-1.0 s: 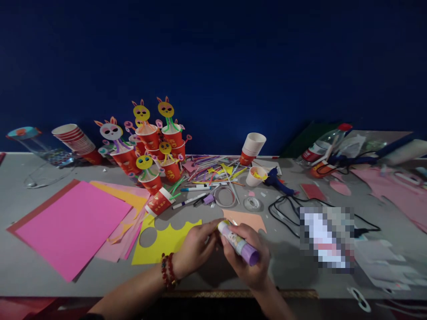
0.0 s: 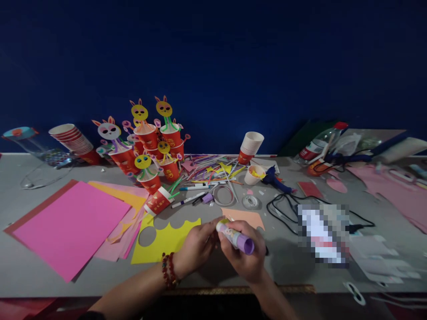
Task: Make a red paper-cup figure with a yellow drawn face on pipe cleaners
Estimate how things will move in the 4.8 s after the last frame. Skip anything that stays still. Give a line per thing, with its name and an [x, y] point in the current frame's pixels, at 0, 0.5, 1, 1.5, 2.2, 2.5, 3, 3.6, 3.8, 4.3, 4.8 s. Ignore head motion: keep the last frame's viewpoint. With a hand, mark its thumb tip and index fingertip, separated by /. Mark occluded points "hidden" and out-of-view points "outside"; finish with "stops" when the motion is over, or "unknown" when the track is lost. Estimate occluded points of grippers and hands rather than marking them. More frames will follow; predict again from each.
white and purple glue stick: [236, 237] [237, 232] [237, 231] [240, 230] [244, 224] [245, 225] [249, 231] [241, 228] [236, 229] [240, 227] [257, 229]
left hand: [217, 234]/[228, 220] [218, 233]/[227, 220] [218, 234]/[228, 219] [218, 232]/[228, 219] [219, 233]/[227, 219] [218, 233]/[227, 220] [220, 228]/[227, 220] [218, 230]/[227, 219] [218, 231]/[227, 219] [217, 231]/[226, 218] [217, 225]/[223, 220]
right hand: [226, 229]/[227, 228] [224, 227]/[226, 228] [226, 226]/[228, 226] [229, 223]/[232, 224] [232, 221]/[235, 224] [233, 221]/[237, 225] [235, 224]/[239, 227] [227, 223]/[231, 225] [226, 224]/[230, 226] [226, 223]/[230, 226] [242, 221]/[246, 224]

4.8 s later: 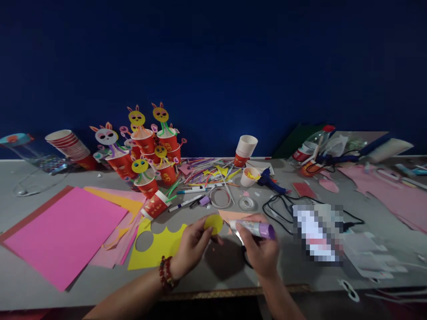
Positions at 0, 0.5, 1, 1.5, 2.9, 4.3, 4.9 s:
white and purple glue stick: [252, 228] [242, 225] [243, 230] [238, 230] [237, 229] [225, 231] [227, 228]
left hand: [213, 227]/[219, 221] [214, 227]/[218, 226] [214, 227]/[218, 225] [215, 230]/[223, 225] [216, 232]/[223, 231] [212, 235]/[221, 225] [212, 233]/[222, 224]
right hand: [237, 222]/[240, 225] [230, 222]/[234, 221] [236, 227]/[237, 224] [230, 227]/[231, 225] [228, 225]/[230, 226] [217, 224]/[219, 226] [219, 222]/[222, 225]

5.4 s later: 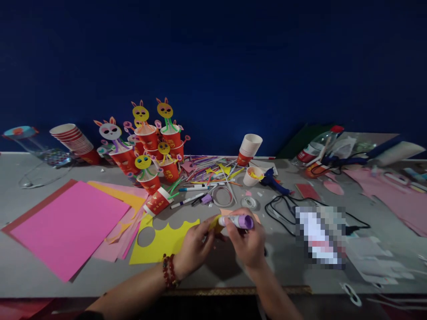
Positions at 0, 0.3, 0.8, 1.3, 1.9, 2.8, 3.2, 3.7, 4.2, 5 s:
yellow paper circle with drawn face: [216, 223] [216, 223] [216, 223] [210, 216] [197, 206] [204, 209] [207, 211] [210, 215] [207, 215] [198, 217]
white and purple glue stick: [237, 221] [237, 222] [237, 221] [263, 214] [243, 208] [219, 200] [222, 202] [225, 205] [221, 213] [246, 203]
purple glue stick cap: [207, 199] [207, 199] [207, 199] [207, 199] [207, 199] [205, 200] [207, 202] [209, 206] [210, 205] [252, 202]
left hand: [214, 230]/[223, 218] [215, 230]/[224, 218] [215, 229]/[223, 219] [210, 217]/[214, 215] [192, 206]/[193, 208] [200, 210]/[201, 213] [201, 212]/[204, 214] [203, 217]/[206, 218] [200, 214]/[205, 217] [199, 217]/[198, 218]
right hand: [226, 218]/[230, 222] [227, 217]/[231, 222] [229, 216]/[232, 222] [253, 209]/[257, 211] [241, 207]/[240, 204] [216, 197]/[216, 198] [218, 199]/[220, 200] [221, 201]/[223, 204] [221, 216]/[222, 213] [240, 204]/[243, 203]

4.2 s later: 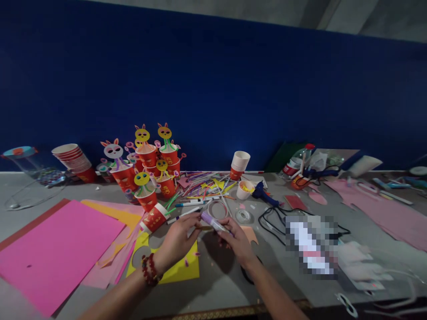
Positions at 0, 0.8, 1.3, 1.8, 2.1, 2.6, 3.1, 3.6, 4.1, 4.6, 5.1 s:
yellow paper circle with drawn face: [205, 228] [196, 230] [189, 228] [189, 228] [186, 229] [189, 233] [193, 237] [197, 236] [201, 243] [203, 245] [203, 247]
white and purple glue stick: [218, 226] [240, 215] [234, 213] stops
purple glue stick cap: [207, 218] [246, 213] [237, 208] stops
small pink paper ear: [197, 254] [197, 254] [197, 254] [200, 248] [202, 244] [205, 238] [204, 238] [207, 236] [207, 236] [210, 230] [205, 233]
left hand: [198, 227]/[203, 230] [197, 230]/[196, 232] [191, 229]/[188, 232] [190, 228]/[187, 229] [187, 229]/[182, 232] [185, 238]/[188, 237] [185, 241]/[192, 239] [185, 242]/[194, 235] [196, 237]/[193, 239] [198, 238]/[193, 241] [199, 240]/[194, 244]
right hand: [218, 228]/[219, 226] [235, 216]/[238, 216] [231, 217]/[238, 209] [206, 258]/[199, 255] [208, 260]/[199, 254] [207, 238]/[209, 238] [204, 236]/[206, 242] [207, 235]/[209, 241] [209, 233]/[209, 239] [212, 228]/[212, 220] [207, 229]/[207, 231]

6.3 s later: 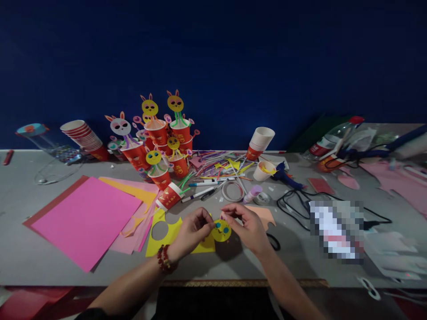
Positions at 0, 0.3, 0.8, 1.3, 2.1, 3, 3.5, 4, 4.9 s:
yellow paper circle with drawn face: [222, 230] [221, 230] [220, 230] [221, 229] [209, 211] [209, 211] [208, 210] [208, 212] [214, 222]
small pink paper ear: [222, 217] [222, 217] [221, 217] [221, 215] [205, 198] [204, 197] [204, 197] [205, 198] [213, 208]
left hand: [216, 222]/[210, 224] [216, 221]/[210, 224] [216, 222]/[210, 224] [216, 221]/[209, 223] [202, 206]/[197, 209] [201, 207]/[197, 209] [201, 206]/[196, 209] [201, 207]/[197, 209] [208, 215]/[203, 218]
right hand: [224, 214]/[221, 212] [224, 214]/[222, 212] [223, 218]/[221, 207] [226, 215]/[223, 205] [208, 241]/[202, 234] [210, 237]/[202, 236] [208, 237]/[204, 237] [210, 236]/[206, 236] [224, 210]/[222, 207]

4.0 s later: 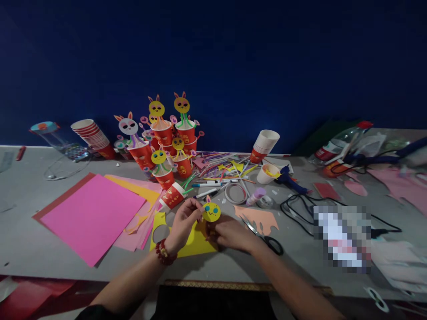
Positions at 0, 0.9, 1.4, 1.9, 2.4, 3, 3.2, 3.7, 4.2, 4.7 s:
yellow paper circle with drawn face: [211, 212] [217, 223] stops
small pink paper ear: [208, 199] [217, 209] stops
left hand: [205, 207]/[200, 210] [212, 216]/[206, 218] stops
right hand: [212, 237]/[208, 237] [227, 212]/[225, 208] stops

